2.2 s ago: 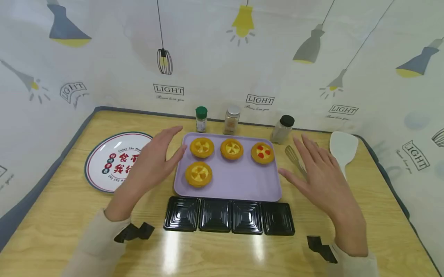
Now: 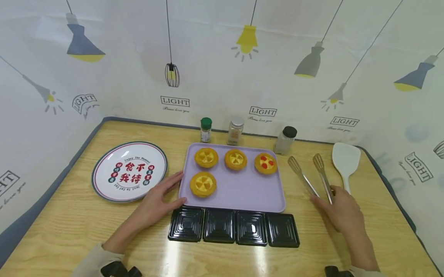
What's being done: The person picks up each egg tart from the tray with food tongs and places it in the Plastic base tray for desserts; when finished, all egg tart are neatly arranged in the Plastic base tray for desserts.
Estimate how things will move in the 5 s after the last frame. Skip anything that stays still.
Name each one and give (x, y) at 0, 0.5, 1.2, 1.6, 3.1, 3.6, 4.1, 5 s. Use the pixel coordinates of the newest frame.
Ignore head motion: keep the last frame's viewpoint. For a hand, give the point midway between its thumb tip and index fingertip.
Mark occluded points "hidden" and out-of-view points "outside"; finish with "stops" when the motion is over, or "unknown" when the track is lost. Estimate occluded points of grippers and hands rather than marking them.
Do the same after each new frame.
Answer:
metal food tongs: (316, 183) (329, 174) (292, 178) (292, 179) (226, 217) (221, 222) (247, 189) (261, 167)
egg tart with red fruit topping: (266, 164) (266, 164) (266, 164) (266, 164) (190, 212) (186, 221) stops
right hand: (317, 189) (328, 180) (296, 185) (296, 185) (242, 219) (235, 225) (254, 198) (266, 175)

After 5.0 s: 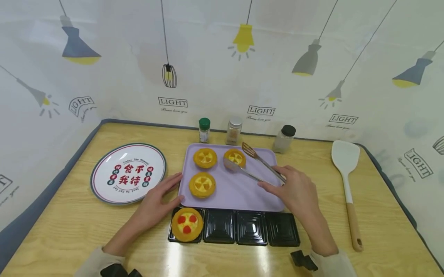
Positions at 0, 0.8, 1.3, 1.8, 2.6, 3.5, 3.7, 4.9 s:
metal food tongs: (258, 167) (257, 169) (257, 166) (261, 173) (258, 226) (255, 196) (247, 166) (227, 166)
egg tart with yellow fruit topping: (234, 159) (234, 160) (234, 156) (227, 159) (221, 221) stops
right hand: (265, 174) (265, 176) (265, 174) (271, 182) (270, 227) (263, 200) (254, 174) (234, 171)

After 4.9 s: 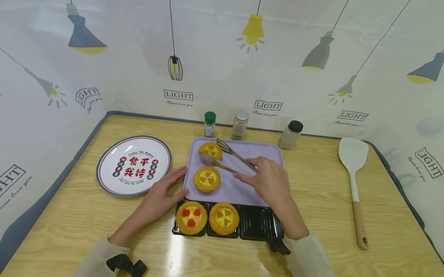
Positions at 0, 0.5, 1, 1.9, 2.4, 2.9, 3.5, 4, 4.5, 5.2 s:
metal food tongs: (232, 162) (245, 153) (295, 196) (302, 229) (299, 220) (244, 186) (236, 186) (235, 186) (239, 180) (328, 203)
egg tart with yellow fruit topping: (210, 153) (216, 140) (250, 182) (255, 219) stops
egg tart with yellow fruit topping: (207, 179) (207, 179) (207, 179) (207, 179) (207, 179) (207, 179) (207, 179) (206, 179) (210, 171) (283, 187)
right hand: (240, 167) (250, 162) (302, 201) (306, 231) (303, 221) (254, 191) (244, 188) (243, 189) (248, 184) (333, 208)

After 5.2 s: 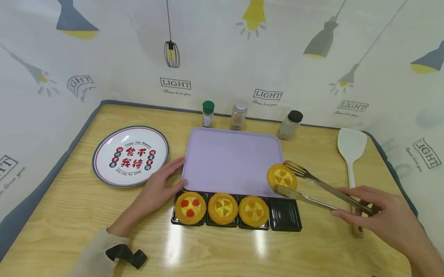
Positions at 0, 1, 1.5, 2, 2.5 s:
metal food tongs: (326, 195) (330, 226) (347, 178) (325, 167) (324, 168)
egg tart with yellow fruit topping: (282, 178) (287, 212) stops
right hand: (331, 200) (337, 229) (350, 187) (326, 172) (324, 172)

